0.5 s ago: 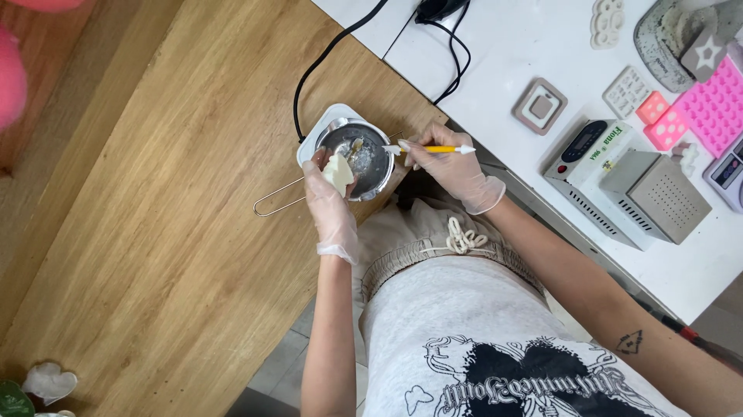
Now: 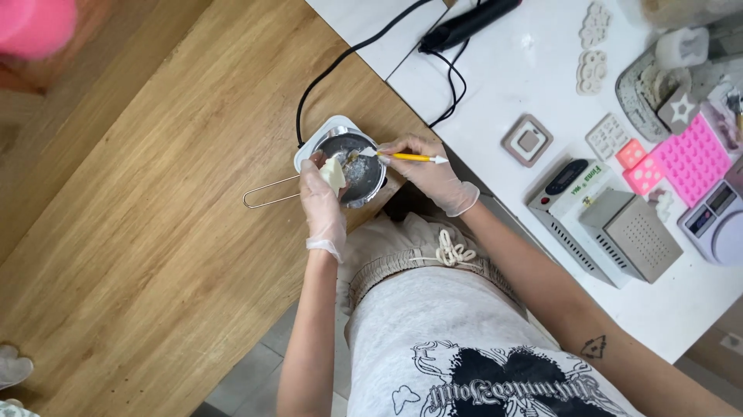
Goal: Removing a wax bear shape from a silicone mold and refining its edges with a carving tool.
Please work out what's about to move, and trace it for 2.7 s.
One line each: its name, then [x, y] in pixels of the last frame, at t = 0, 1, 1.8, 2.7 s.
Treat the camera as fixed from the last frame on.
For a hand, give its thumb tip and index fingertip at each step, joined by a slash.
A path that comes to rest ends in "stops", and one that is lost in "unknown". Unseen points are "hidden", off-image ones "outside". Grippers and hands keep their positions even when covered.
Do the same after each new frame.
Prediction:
yellow carving tool with white tips: [404, 156] [395, 192] [392, 189] [391, 179]
left hand: [302, 159]/[317, 151] [310, 147]/[327, 160] [309, 146]/[332, 155] [322, 148]/[344, 157]
right hand: [383, 160]/[386, 152] [374, 184]/[363, 178] [382, 181]/[385, 176] [381, 185]/[377, 178]

